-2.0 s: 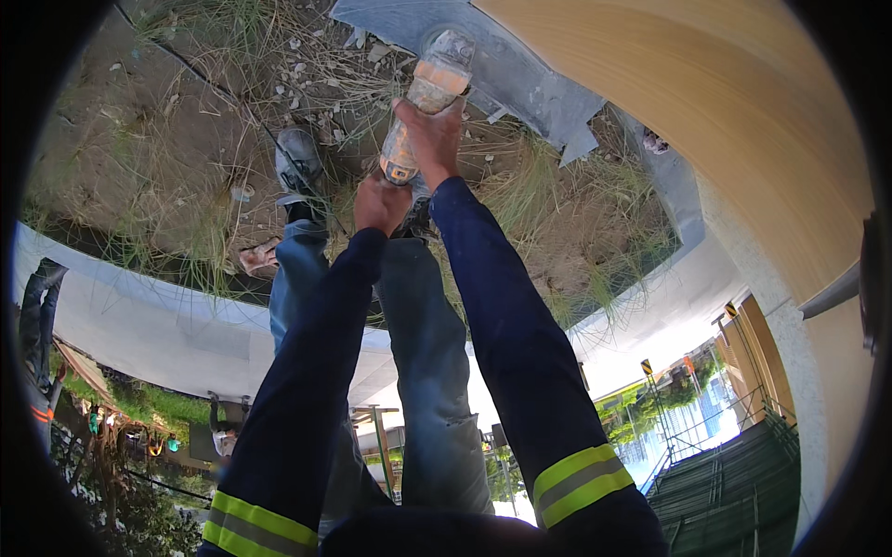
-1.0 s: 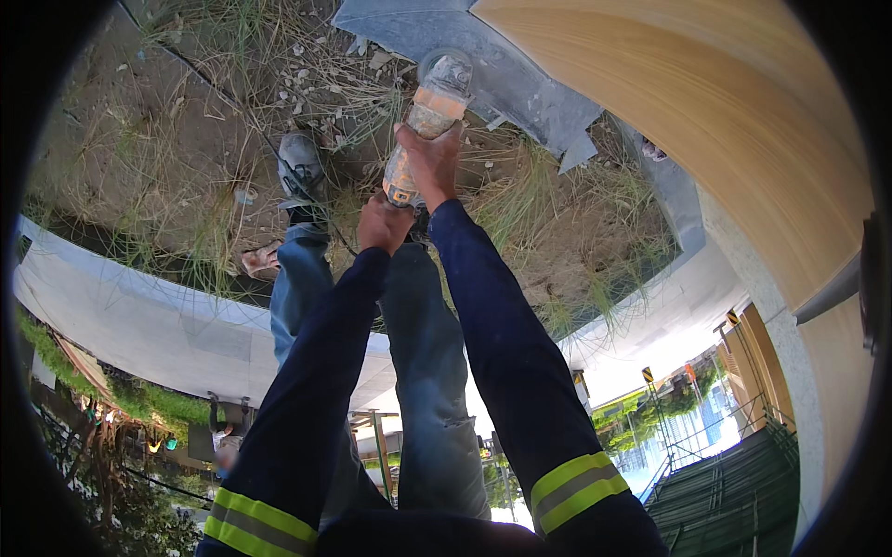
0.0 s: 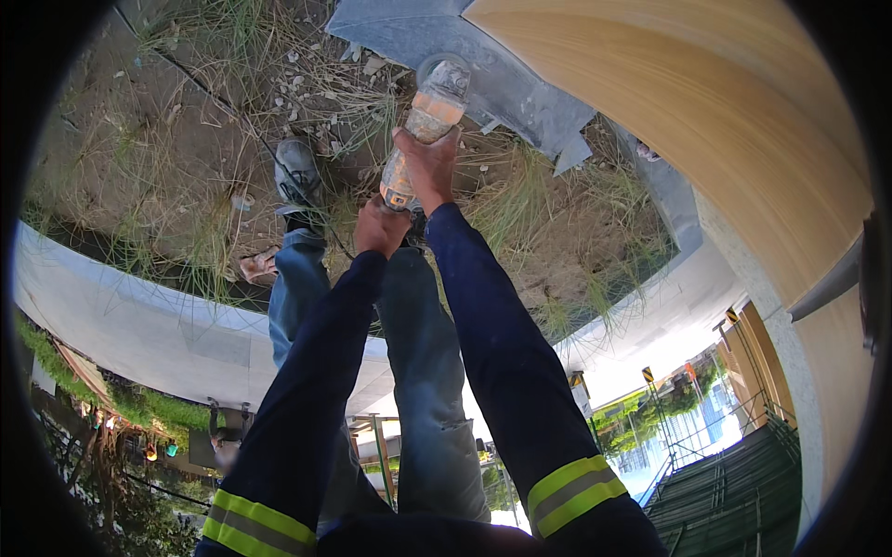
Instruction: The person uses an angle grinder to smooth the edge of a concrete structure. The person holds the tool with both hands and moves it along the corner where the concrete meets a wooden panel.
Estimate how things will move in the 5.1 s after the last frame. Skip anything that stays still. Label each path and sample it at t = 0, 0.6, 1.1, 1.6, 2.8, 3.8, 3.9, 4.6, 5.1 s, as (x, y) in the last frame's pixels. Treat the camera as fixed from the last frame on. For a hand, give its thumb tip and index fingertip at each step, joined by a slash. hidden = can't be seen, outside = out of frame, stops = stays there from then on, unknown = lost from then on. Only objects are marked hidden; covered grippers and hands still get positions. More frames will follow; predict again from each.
orange and gray corded angle grinder: (425, 134) (410, 137) (415, 137) (413, 134) (379, 119) (374, 131) (372, 130) (376, 108) (374, 121)
left hand: (403, 207)/(394, 198) (395, 209)/(386, 200) (399, 209)/(389, 198) (400, 208)/(390, 195) (375, 197)/(366, 189) (370, 204)/(363, 195) (369, 203)/(362, 193) (371, 188)/(362, 180) (372, 195)/(364, 185)
right hand: (397, 128)/(430, 116) (383, 135)/(418, 123) (387, 132)/(422, 122) (386, 131)/(421, 122) (350, 122)/(389, 108) (346, 129)/(387, 116) (343, 129)/(384, 115) (342, 111)/(382, 98) (347, 122)/(387, 110)

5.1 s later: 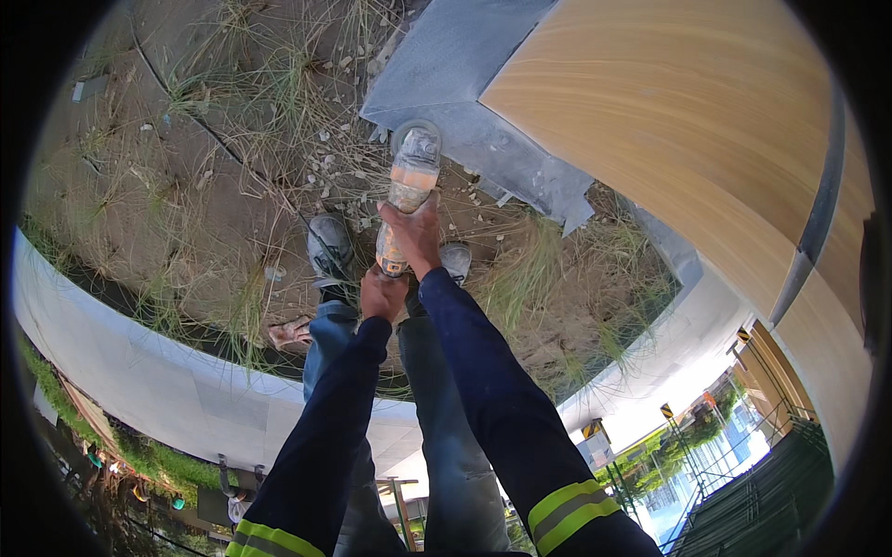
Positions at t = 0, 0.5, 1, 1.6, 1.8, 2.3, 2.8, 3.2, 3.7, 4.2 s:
orange and gray corded angle grinder: (406, 201) (419, 209) (420, 200) (430, 205) (421, 185) (426, 199) (437, 201) (447, 200) (452, 192) (448, 215)
left hand: (405, 269)/(397, 259) (410, 275)/(401, 266) (411, 268)/(401, 259) (422, 269)/(411, 261) (417, 258)/(406, 250) (422, 265)/(412, 258) (426, 267)/(416, 260) (430, 263)/(419, 255) (435, 260)/(425, 250) (428, 283)/(419, 272)
right hand: (385, 203)/(418, 191) (398, 209)/(429, 196) (397, 199)/(430, 190) (407, 201)/(439, 191) (398, 190)/(430, 178) (406, 200)/(436, 185) (420, 198)/(448, 187) (426, 193)/(452, 185) (433, 189)/(460, 181) (435, 208)/(454, 200)

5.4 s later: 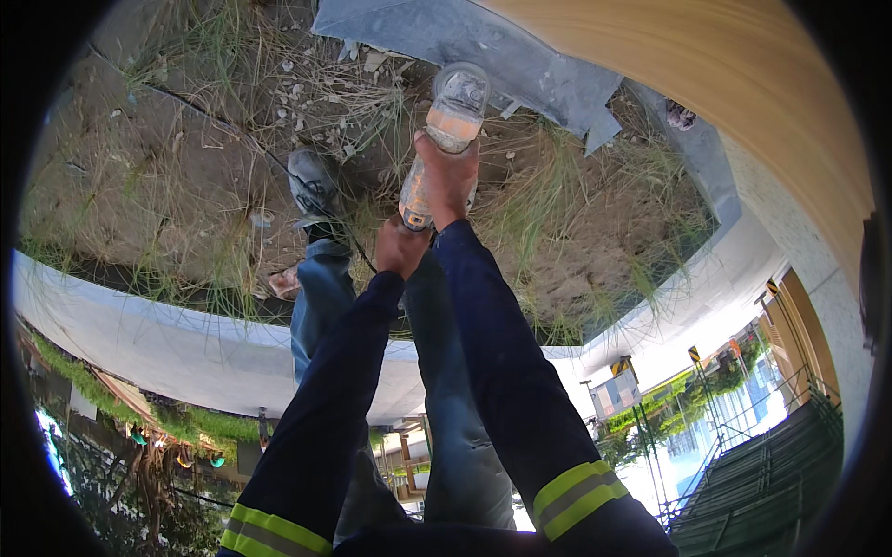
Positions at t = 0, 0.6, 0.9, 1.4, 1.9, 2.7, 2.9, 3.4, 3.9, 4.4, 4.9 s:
orange and gray corded angle grinder: (440, 149) (446, 155) (436, 146) (443, 150) (441, 144) (440, 147) (435, 130) (446, 134) (458, 145) (457, 141) (451, 146)

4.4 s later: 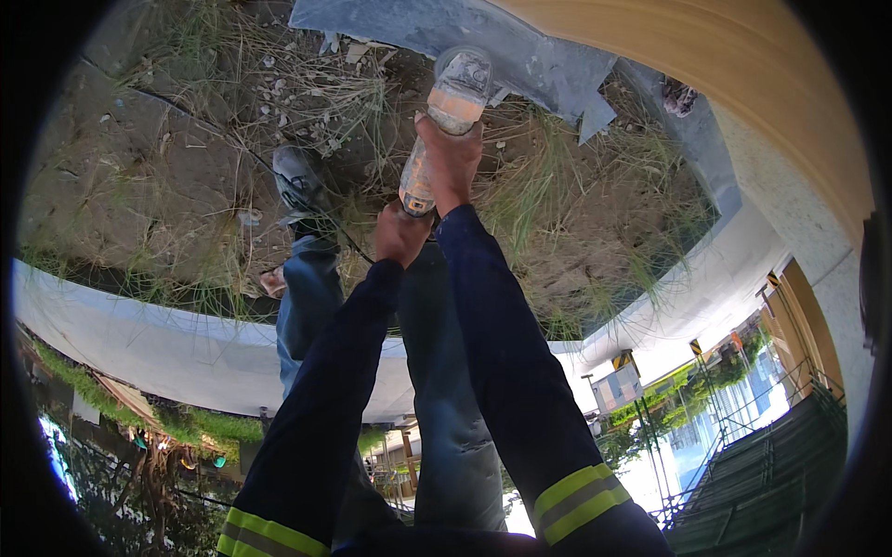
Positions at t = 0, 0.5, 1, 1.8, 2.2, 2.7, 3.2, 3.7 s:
orange and gray corded angle grinder: (442, 132) (436, 138) (447, 146) (445, 148) (419, 132) (443, 133) (456, 145) (409, 130)
left hand: (427, 217)/(420, 210) (423, 218)/(414, 209) (423, 223)/(413, 213) (423, 225)/(411, 215) (412, 215)/(407, 208) (426, 215)/(418, 204) (424, 218)/(418, 207) (392, 214)/(389, 202)
right hand: (424, 120)/(450, 115) (418, 122)/(445, 117) (426, 130)/(453, 124) (426, 131)/(452, 126) (399, 120)/(426, 114) (419, 117)/(447, 112) (437, 124)/(462, 121) (386, 116)/(416, 111)

